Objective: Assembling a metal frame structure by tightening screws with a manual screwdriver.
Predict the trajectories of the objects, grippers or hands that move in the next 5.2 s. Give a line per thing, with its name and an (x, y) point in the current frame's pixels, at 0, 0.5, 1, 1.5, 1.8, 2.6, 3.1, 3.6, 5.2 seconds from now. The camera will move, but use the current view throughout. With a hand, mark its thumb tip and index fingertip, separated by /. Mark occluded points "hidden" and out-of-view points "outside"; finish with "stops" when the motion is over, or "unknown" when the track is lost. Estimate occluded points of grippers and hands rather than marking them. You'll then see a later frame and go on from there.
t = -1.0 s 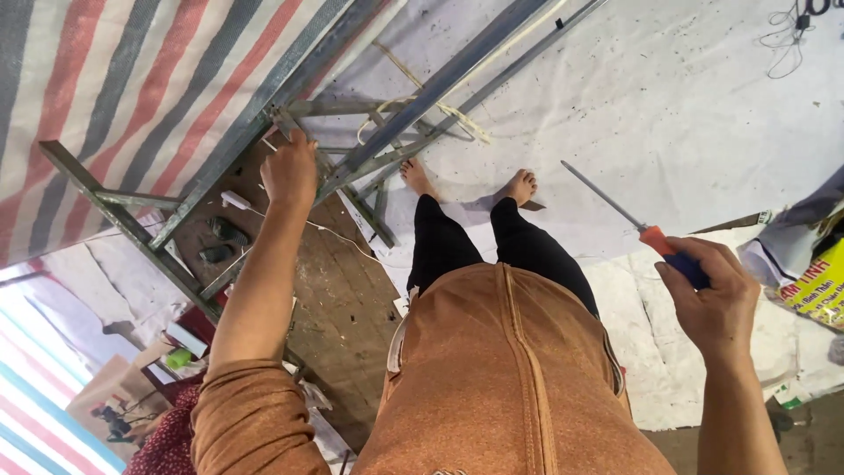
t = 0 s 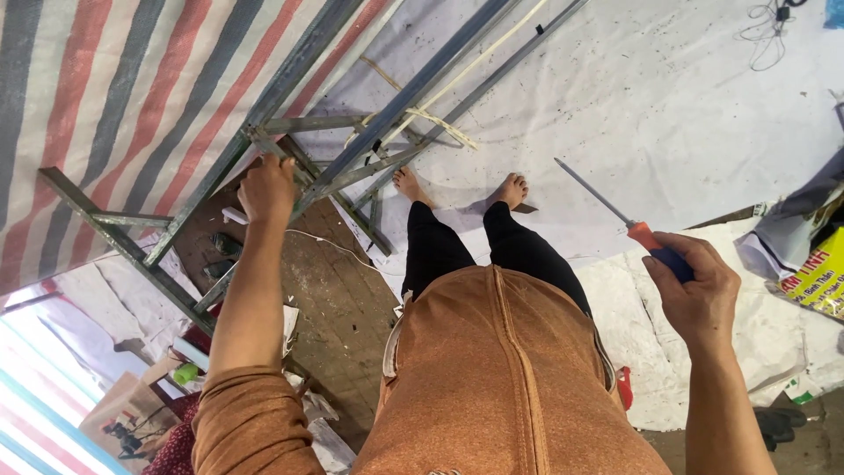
screwdriver with orange and blue handle: (634, 228) (639, 234) (637, 235) (632, 232) (620, 224) (623, 236) (618, 243) (626, 243) outside
left hand: (289, 159)/(280, 168) (280, 154)/(286, 175) (293, 159)/(277, 168) (283, 154)/(288, 173) (299, 161)/(286, 177) (290, 158)/(293, 174) (287, 156)/(293, 176) (320, 154)/(322, 154) unknown
right hand: (650, 259)/(659, 236) (653, 265)/(663, 244) (650, 265)/(659, 242) (648, 261)/(655, 239) (640, 254)/(644, 231) (641, 266)/(645, 243) (636, 272)/(641, 249) (645, 272)/(650, 250) outside

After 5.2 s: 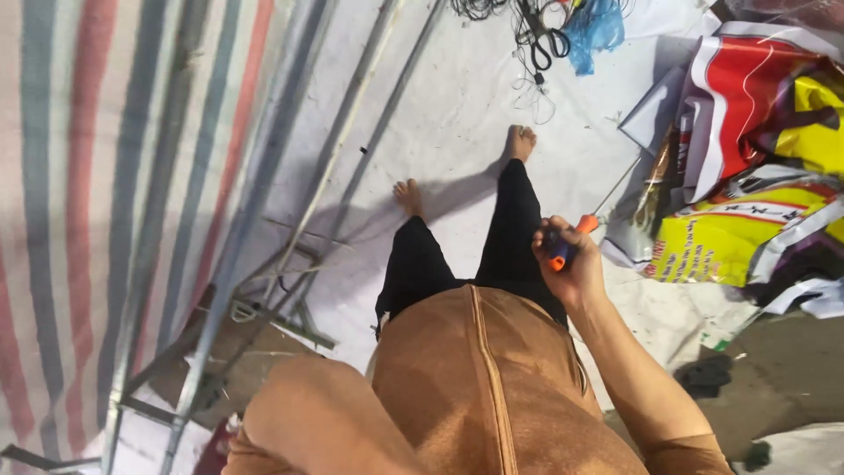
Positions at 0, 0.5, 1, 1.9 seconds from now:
screwdriver with orange and blue handle: (588, 223) (632, 104) (634, 42) (641, 38)
right hand: (564, 238)/(554, 222) (605, 108)/(609, 105) (613, 46)/(613, 41) (612, 56)/(621, 43)

